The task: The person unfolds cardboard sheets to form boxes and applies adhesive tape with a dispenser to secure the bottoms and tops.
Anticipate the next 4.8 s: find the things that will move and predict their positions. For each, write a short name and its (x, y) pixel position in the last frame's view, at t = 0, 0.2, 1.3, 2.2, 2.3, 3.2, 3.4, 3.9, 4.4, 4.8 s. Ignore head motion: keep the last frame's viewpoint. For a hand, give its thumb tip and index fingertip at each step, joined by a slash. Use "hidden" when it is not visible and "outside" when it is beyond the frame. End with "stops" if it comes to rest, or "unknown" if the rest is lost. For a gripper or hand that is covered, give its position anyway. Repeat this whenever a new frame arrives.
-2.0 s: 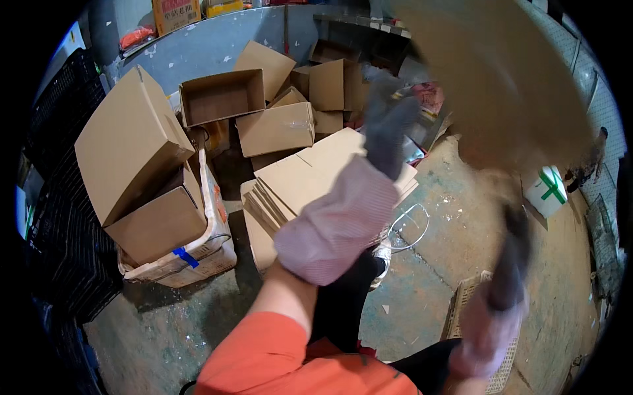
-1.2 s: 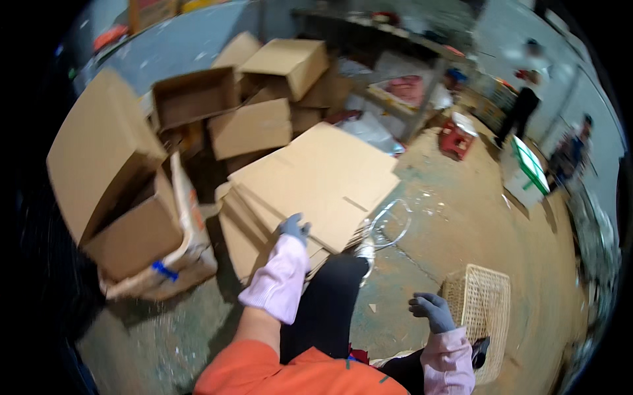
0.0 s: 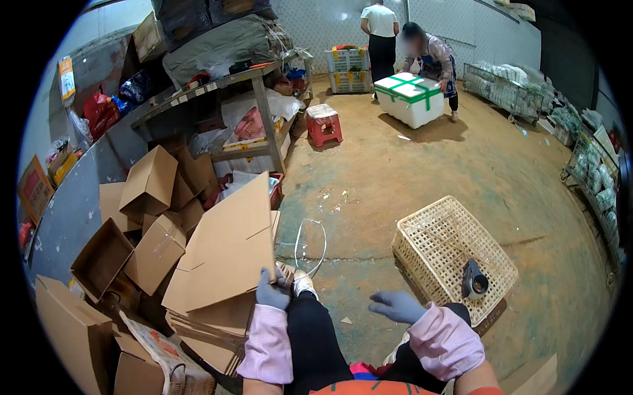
brown cardboard box: (226, 247) (306, 232) (365, 296) (368, 297) (372, 299) (379, 294) (386, 297) (377, 288) stops
left hand: (262, 270)/(271, 274) (328, 291)/(340, 294) (375, 275)/(353, 261) (369, 279)/(352, 262) (366, 280)/(350, 257) (318, 263)/(323, 255) (340, 286)/(339, 274) (327, 272)/(324, 272) (372, 325)/(365, 301) (369, 294)/(374, 281)
right hand: (372, 306)/(373, 297) (403, 255)/(392, 254) (373, 291)/(368, 293) (375, 292)/(383, 281) (387, 288)/(393, 271) (443, 275)/(447, 272) (446, 276)/(450, 275) (437, 284)/(440, 284) (415, 288)/(429, 288) (421, 274)/(431, 274)

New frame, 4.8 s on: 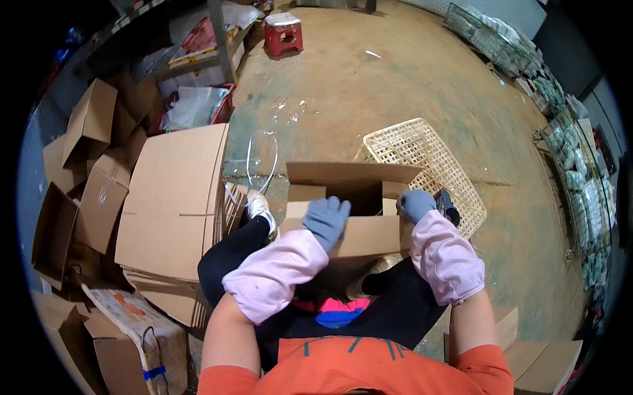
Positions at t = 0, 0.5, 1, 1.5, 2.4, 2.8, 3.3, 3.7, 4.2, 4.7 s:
brown cardboard box: (348, 212) (351, 221) (352, 220) (359, 221) (353, 207) (350, 207) (350, 206) (358, 218) (360, 223) (364, 228)
left hand: (340, 221)/(345, 205) (361, 242)/(366, 228) (331, 227)/(327, 191) (341, 227)/(341, 194) (330, 233)/(326, 215) (326, 223)/(322, 208) (335, 232)/(323, 207) (334, 233)/(331, 207) (332, 242)/(336, 215) (337, 246)/(342, 217)
right hand: (396, 200)/(406, 201) (381, 199)/(379, 195) (376, 221)/(374, 207) (346, 261)/(341, 235) (341, 253)/(353, 233) (337, 253)/(348, 232) (365, 223)/(385, 210) (346, 252)/(343, 254) (422, 190)/(420, 194) (442, 215)/(450, 216)

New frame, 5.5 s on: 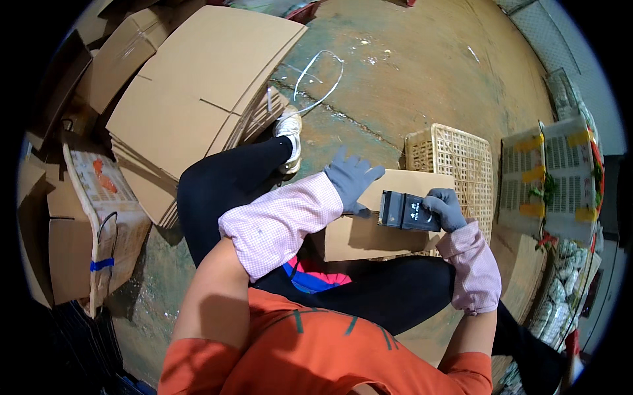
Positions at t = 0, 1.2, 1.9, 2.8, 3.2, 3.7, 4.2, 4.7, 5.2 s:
brown cardboard box: (386, 215) (376, 207) (384, 205) (381, 207) (385, 210) (391, 212) (393, 212) (371, 209) (383, 208)
black tape dispenser: (409, 211) (396, 211) (391, 211) (389, 211) (408, 212) (491, 215) (490, 201) (477, 190) (395, 211)
left hand: (364, 212)/(380, 169) (289, 209)/(293, 213) (314, 211)/(313, 214) (356, 250)/(348, 191) (356, 243)/(368, 180) (349, 246)/(365, 186) (350, 242)/(366, 181) (349, 245)/(363, 181) (359, 232)/(373, 180)
right hand: (422, 201)/(422, 208) (408, 207)/(415, 211) (404, 204)/(414, 209) (410, 213)/(417, 214) (420, 215)/(428, 214) (497, 217)/(503, 217) (509, 204)/(509, 206) (535, 184)/(514, 172) (419, 200)/(423, 203)

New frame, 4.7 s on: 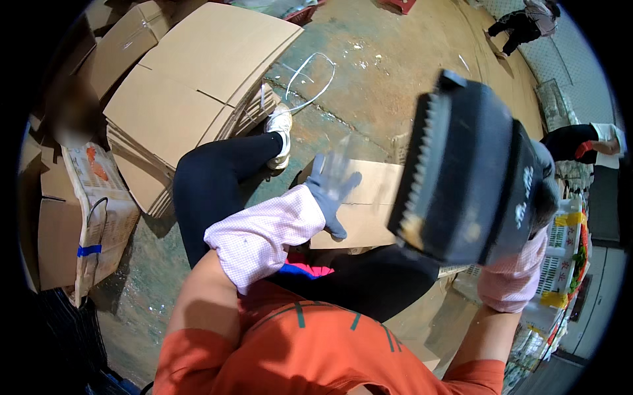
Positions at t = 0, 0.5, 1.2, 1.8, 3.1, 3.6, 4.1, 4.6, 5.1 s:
brown cardboard box: (361, 203) (373, 204) (369, 202) (371, 201) (372, 203) (374, 207) (378, 209) stops
black tape dispenser: (465, 173) (389, 204) (387, 202) (388, 204) (386, 204) (412, 215) (470, 217) (500, 221) (473, 212)
left hand: (338, 237)/(354, 175) (348, 226)/(365, 175) (338, 229)/(331, 168) (302, 227)/(277, 190) (349, 230)/(342, 173) (341, 228)/(349, 172) (340, 230)/(344, 172) (336, 237)/(338, 173) (335, 235)/(334, 173)
right hand: (521, 172)/(502, 163) (409, 195)/(413, 200) (404, 197)/(411, 202) (403, 198)/(410, 203) (402, 199)/(409, 204) (428, 213)/(435, 214) (480, 214)/(484, 216) (506, 214)/(504, 216) (483, 211)/(490, 213)

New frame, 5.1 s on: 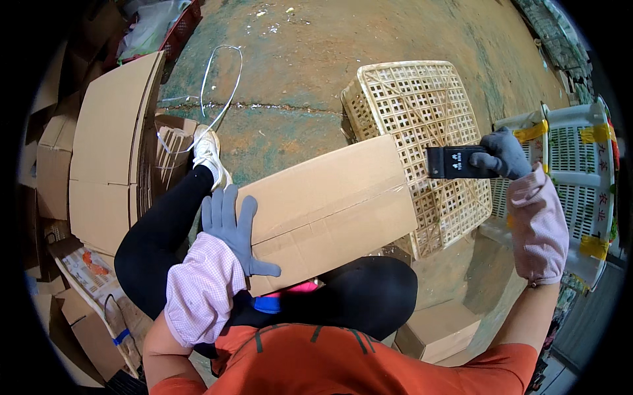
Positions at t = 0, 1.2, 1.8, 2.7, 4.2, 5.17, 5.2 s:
brown cardboard box: (321, 215) (309, 160) (311, 161) (327, 159) (304, 161) (338, 171) (341, 168)
black tape dispenser: (461, 163) (412, 191) (412, 199) (434, 202) (455, 185) stops
left hand: (274, 269)/(245, 202) (244, 223)/(262, 200) (368, 222)/(378, 181) (367, 221)/(372, 176) (265, 171)/(256, 121) (152, 98)/(182, 82) (137, 99)/(168, 80)
right hand: (474, 160)/(486, 155) (428, 188)/(428, 188) (431, 199)/(428, 201) (449, 199)/(454, 204) (387, 165)/(386, 151) (413, 171)/(397, 157) (413, 167)/(396, 153)

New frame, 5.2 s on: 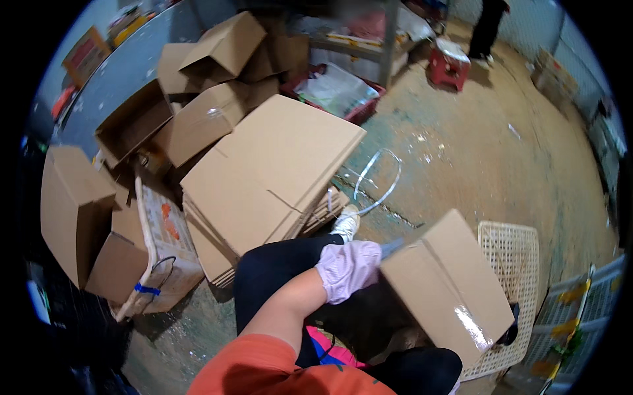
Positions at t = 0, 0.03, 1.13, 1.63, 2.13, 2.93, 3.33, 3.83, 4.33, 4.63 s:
brown cardboard box: (447, 288) (451, 287) (212, 24) stops
flat cardboard sheet: (269, 173) (269, 173) (269, 173) (269, 173) (269, 173) (271, 165) (279, 150) (421, 239) (448, 245) (402, 262)
left hand: (372, 168)/(387, 171) (365, 161)/(381, 162) (272, 145)/(276, 148) (227, 147)/(233, 147) (240, 236)/(238, 248) (242, 227)/(241, 244) (277, 208)/(286, 228) (367, 365)/(357, 374) (402, 278)/(397, 292) (426, 273)/(418, 248)
right hand: (488, 306)/(480, 294) (490, 303)/(482, 291) (224, 275)/(219, 263) (202, 366)/(204, 366) (419, 303)/(414, 303) (397, 303)/(390, 305) (399, 289)/(389, 290) (462, 286)/(463, 277) (455, 292)/(460, 285) (394, 302)/(401, 293)

